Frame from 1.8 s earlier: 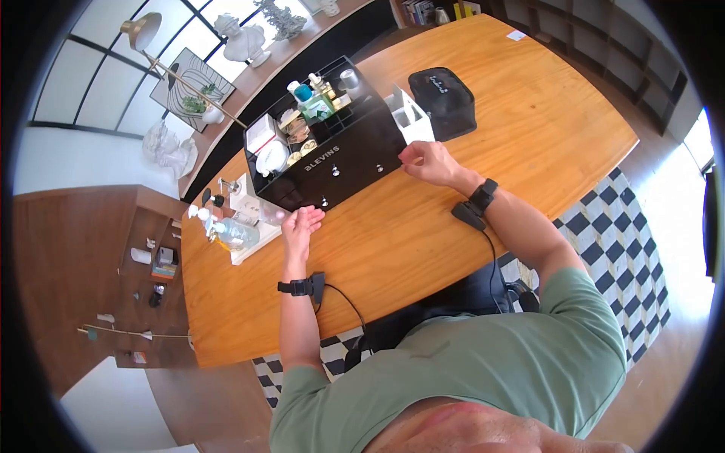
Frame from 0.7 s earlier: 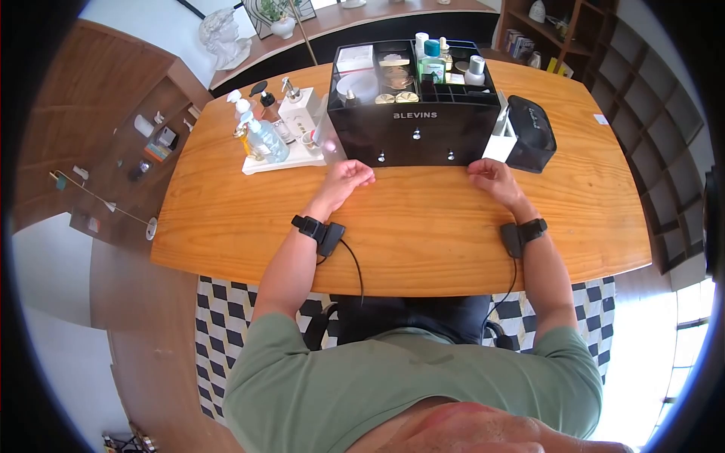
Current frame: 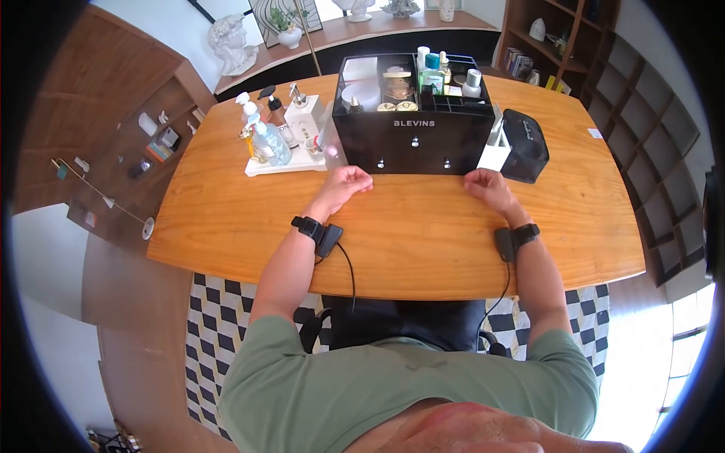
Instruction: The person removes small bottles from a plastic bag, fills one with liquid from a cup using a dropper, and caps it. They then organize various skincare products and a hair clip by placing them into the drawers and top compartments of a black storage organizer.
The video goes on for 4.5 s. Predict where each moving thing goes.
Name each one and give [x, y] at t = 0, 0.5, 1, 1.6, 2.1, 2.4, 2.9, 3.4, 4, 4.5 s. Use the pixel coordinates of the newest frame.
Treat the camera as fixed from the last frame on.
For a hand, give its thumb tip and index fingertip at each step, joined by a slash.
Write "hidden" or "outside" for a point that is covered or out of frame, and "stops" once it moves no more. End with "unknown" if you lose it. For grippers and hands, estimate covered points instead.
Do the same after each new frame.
left hand: [370, 179]/[369, 181] [369, 179]/[368, 180] [370, 179]/[369, 181] [369, 178]/[368, 180] [368, 178]/[367, 181] [368, 178]/[368, 181] [368, 177]/[369, 179] [367, 177]/[368, 180] [367, 177]/[369, 180] [346, 176]/[347, 179]
right hand: [466, 186]/[466, 182] [499, 187]/[499, 188] unknown

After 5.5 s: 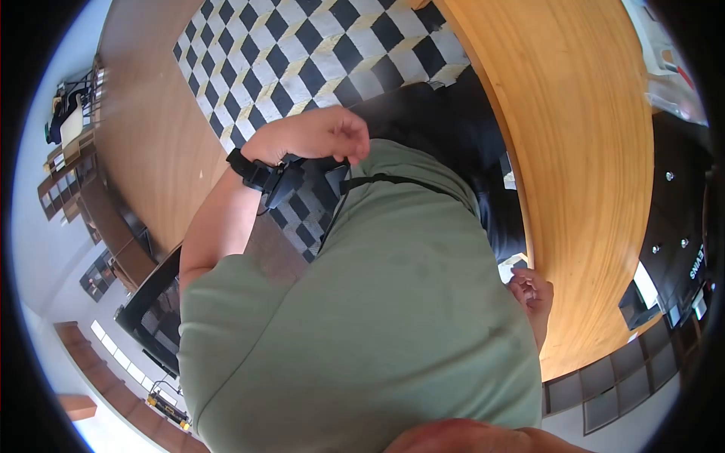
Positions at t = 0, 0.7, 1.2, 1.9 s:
left hand: [361, 150]/[362, 156] [308, 147]/[309, 142] [316, 100]/[314, 96] [569, 227]/[574, 225]

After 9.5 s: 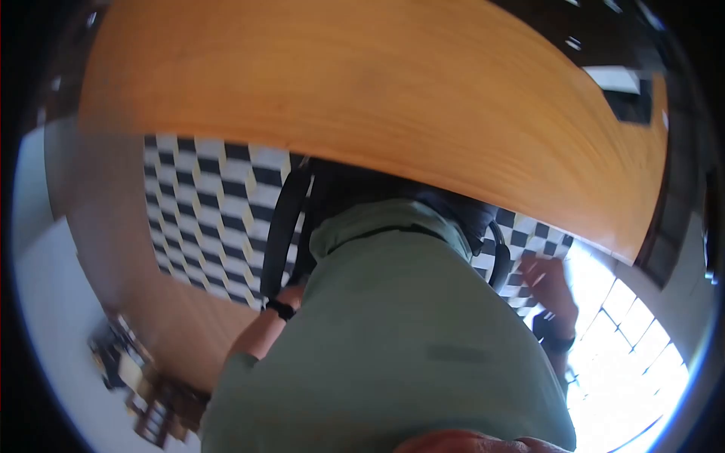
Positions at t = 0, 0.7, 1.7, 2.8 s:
left hand: [311, 290]/[322, 291] [317, 311]/[316, 298] [275, 221]/[280, 211] [354, 224]/[347, 216]

